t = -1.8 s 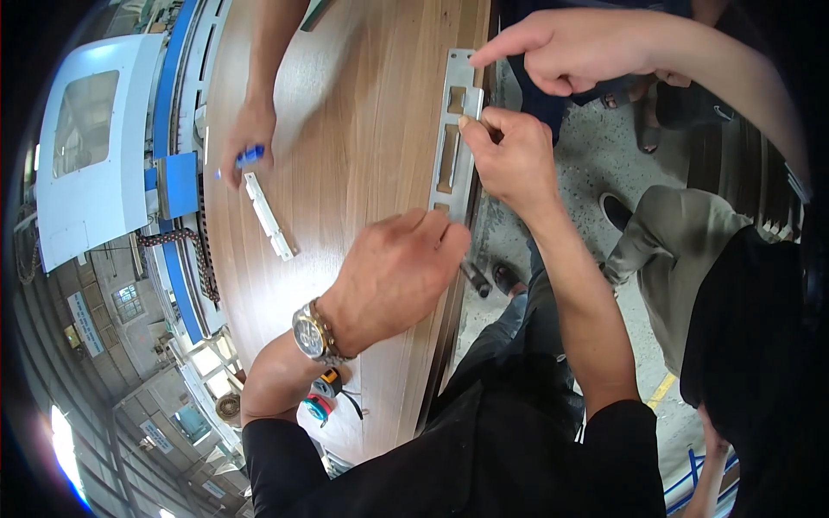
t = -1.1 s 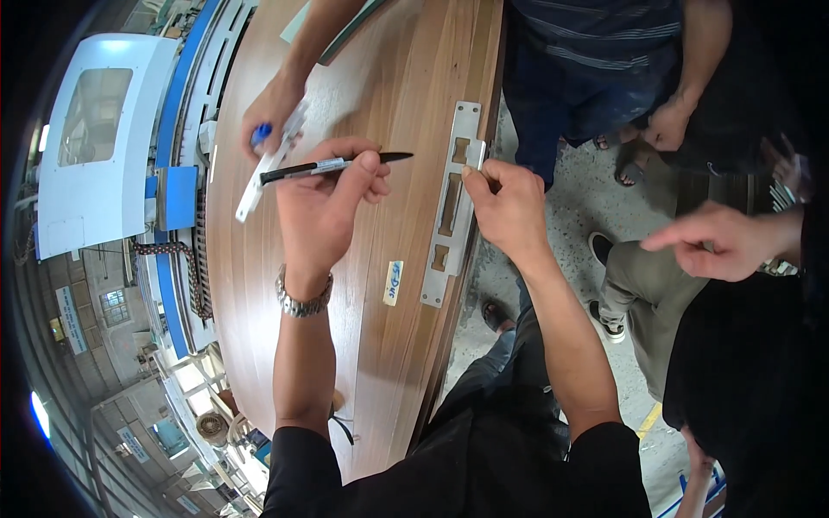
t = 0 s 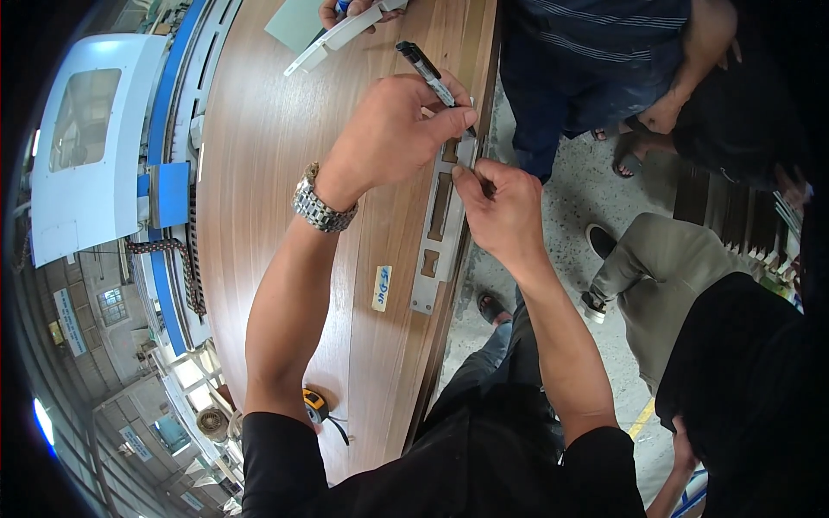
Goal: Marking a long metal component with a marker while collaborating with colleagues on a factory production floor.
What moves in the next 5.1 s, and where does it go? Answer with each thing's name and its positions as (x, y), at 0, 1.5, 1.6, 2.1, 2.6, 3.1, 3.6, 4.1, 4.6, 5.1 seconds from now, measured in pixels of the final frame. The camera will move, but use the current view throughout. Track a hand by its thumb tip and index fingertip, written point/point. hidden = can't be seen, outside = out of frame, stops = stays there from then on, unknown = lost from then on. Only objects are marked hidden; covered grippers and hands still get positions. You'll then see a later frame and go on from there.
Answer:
black marker pen: (435, 84) (484, 57) (479, 72) (464, 69) (462, 44) (458, 39) (444, 37) (430, 41) (414, 45) (399, 60)
left hand: (470, 116)/(458, 114) (487, 91)/(463, 88) (484, 103)/(460, 97) (478, 106)/(461, 103) (481, 83)/(465, 80) (479, 75)/(461, 76) (466, 76)/(452, 76) (458, 72)/(448, 73) (443, 70)/(435, 74) (431, 77)/(426, 80)

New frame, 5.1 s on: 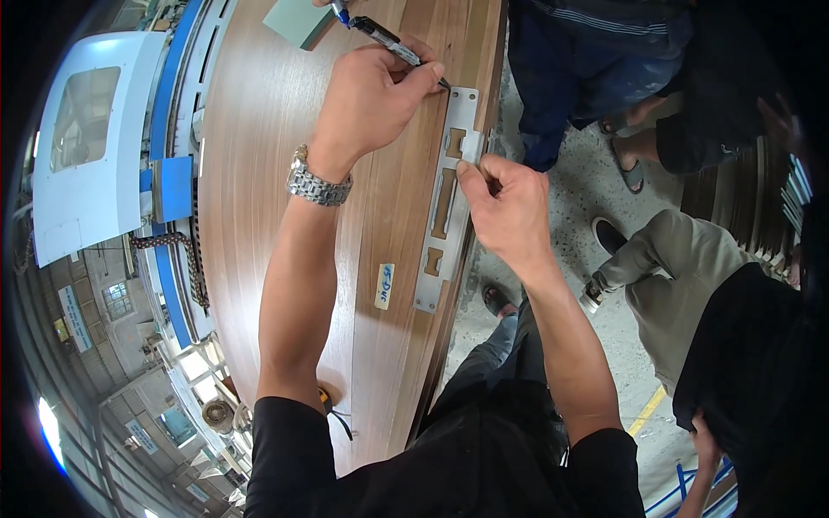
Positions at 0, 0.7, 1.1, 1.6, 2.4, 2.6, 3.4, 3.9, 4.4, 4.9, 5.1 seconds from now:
black marker pen: (402, 52) (392, 92) (375, 223) (377, 254) (375, 319) (374, 328) (402, 313) (395, 312) (422, 330) (411, 313) (410, 338)
left hand: (435, 69)/(430, 72) (427, 106)/(423, 106) (414, 218)/(409, 214) (412, 254)/(407, 252) (402, 310)/(400, 299) (401, 315)/(402, 305) (434, 296)/(430, 287) (429, 297)/(427, 287) (441, 301)/(443, 294) (435, 296)/(435, 290) (435, 313)/(435, 307)
right hand: (465, 165)/(492, 196) (465, 162)/(492, 191) (466, 159)/(490, 187) (471, 153)/(497, 181) (470, 148)/(495, 181) (469, 148)/(494, 182) (467, 149)/(494, 178) stops

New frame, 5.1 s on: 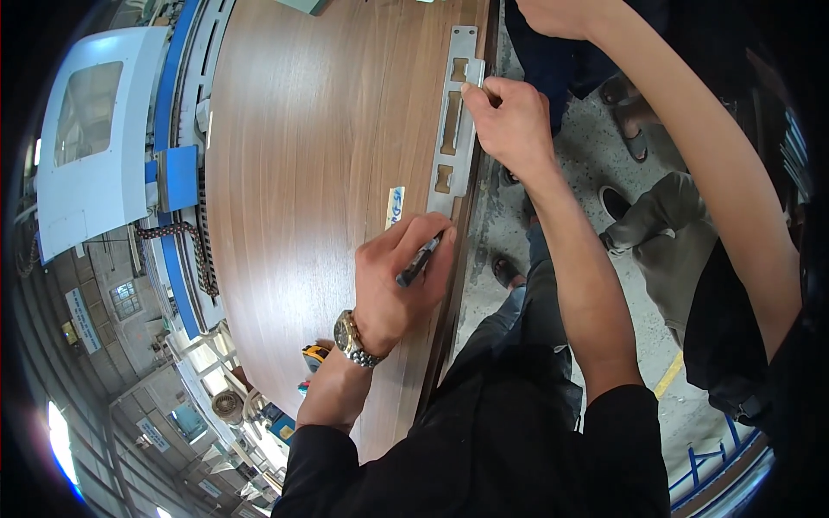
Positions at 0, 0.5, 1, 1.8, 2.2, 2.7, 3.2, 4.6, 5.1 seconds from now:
black marker pen: (420, 260) (413, 279) (407, 280) (387, 274) (398, 285) (376, 260) (371, 249) (404, 173) (421, 112)
long slotted metal strike plate: (453, 123) (453, 123) (453, 122) (453, 123) (456, 123) (456, 123) (456, 123) (471, 126) (486, 136)
left hand: (445, 233)/(445, 224) (439, 253)/(441, 239) (435, 257)/(437, 243) (420, 253)/(422, 242) (425, 255)/(424, 243) (407, 244)/(405, 231) (404, 239)/(407, 226) (424, 159)/(422, 159) (438, 108)/(434, 104)
right hand: (466, 87)/(493, 114) (468, 86)/(493, 114) (468, 85)/(494, 113) (467, 85)/(495, 114) (469, 87)/(495, 114) (468, 86)/(497, 113) (467, 86)/(495, 114) (479, 85)/(510, 117) (493, 90)/(514, 124)

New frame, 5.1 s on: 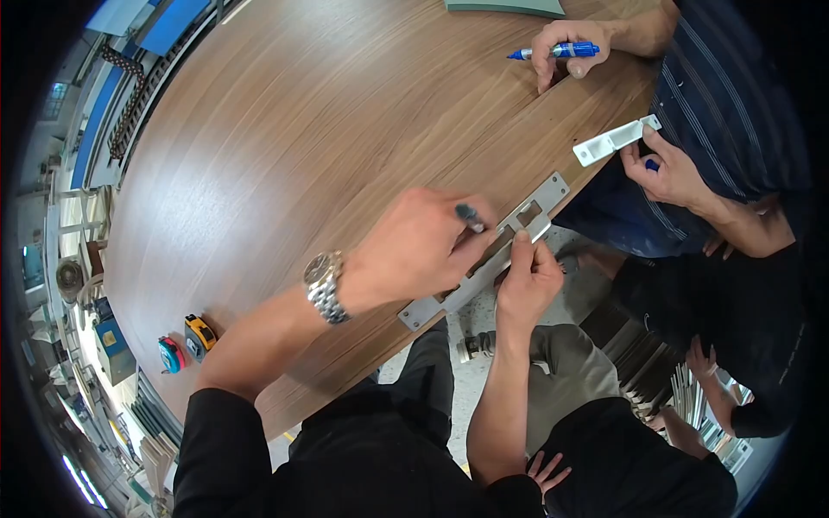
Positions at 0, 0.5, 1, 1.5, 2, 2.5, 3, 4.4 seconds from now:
black marker pen: (473, 220) (529, 170) (531, 143) (552, 158) (551, 224) (546, 121) (558, 128) (562, 130)
left hand: (490, 233)/(488, 224) (535, 186)/(521, 186) (552, 179)/(541, 172) (557, 189)/(560, 179) (553, 219)/(555, 212) (564, 157)/(556, 150) (556, 162)/(532, 159) (569, 165)/(547, 157)
right hand: (524, 230)/(515, 265) (519, 233)/(515, 273) (506, 231)/(506, 270) (499, 227)/(498, 264) (496, 231)/(494, 260) (494, 227)/(494, 260) stops

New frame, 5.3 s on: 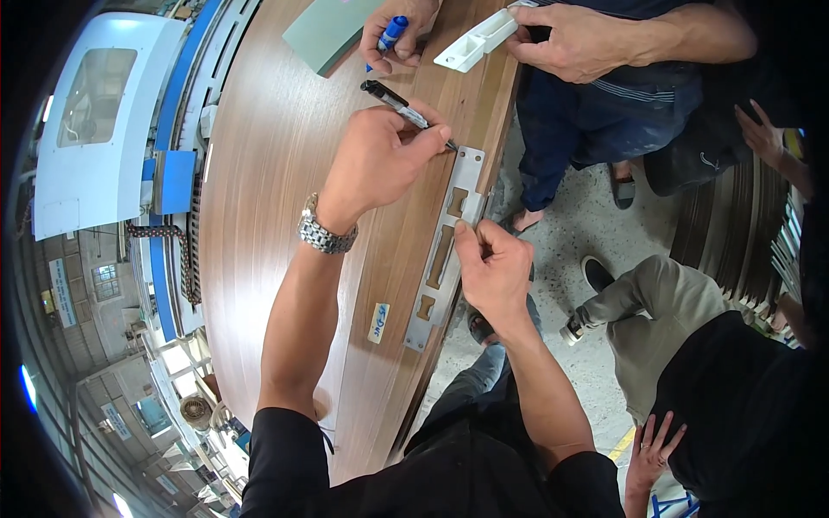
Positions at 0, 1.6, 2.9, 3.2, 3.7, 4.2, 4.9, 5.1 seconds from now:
black marker pen: (408, 113) (302, 319) (451, 442) (459, 455) (372, 475) (333, 447) (326, 452) (325, 453)
left hand: (442, 134)/(437, 136) (318, 338)/(313, 330) (456, 449)/(448, 443) (464, 461)/(457, 455) (375, 483)/(373, 476) (336, 447)/(336, 447) (327, 446)/(331, 452) (327, 448)/(331, 454)

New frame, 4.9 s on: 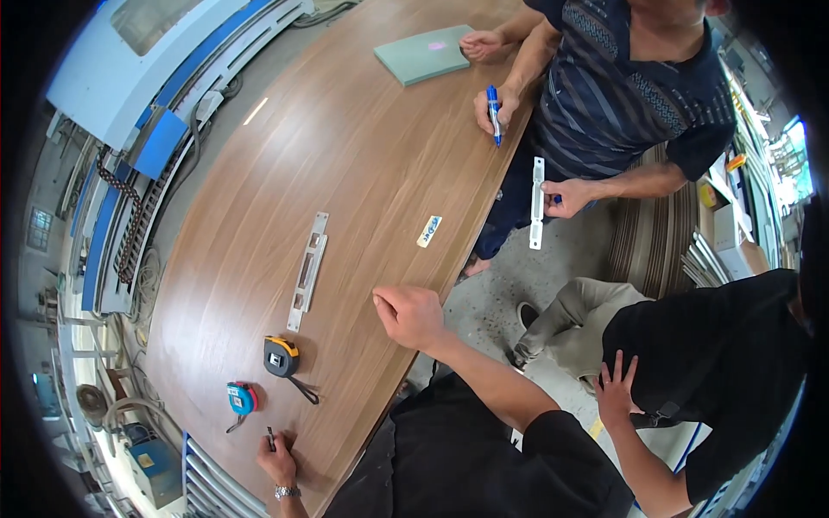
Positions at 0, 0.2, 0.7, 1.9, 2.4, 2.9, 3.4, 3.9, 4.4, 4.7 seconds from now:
black marker pen: (271, 440) (270, 442) (270, 444) (274, 447) (275, 447) (277, 441) (287, 423) (290, 418) (278, 418) (276, 417)
left hand: (275, 432)/(277, 441) (273, 435)/(276, 445) (274, 439)/(278, 450) (278, 440)/(281, 452) (278, 439)/(282, 450) (279, 434)/(281, 447) (295, 421)/(291, 429) (296, 420)/(292, 427) (283, 420)/(275, 422) (279, 422)/(272, 422)
right hand: (381, 295)/(382, 293) (379, 299)/(379, 295) (378, 301)/(379, 298) (381, 299)/(381, 297) (383, 298)/(384, 295) (383, 294)/(384, 291) (410, 343)/(411, 338) (490, 487)/(491, 478) outside/(499, 511) outside/(502, 512)

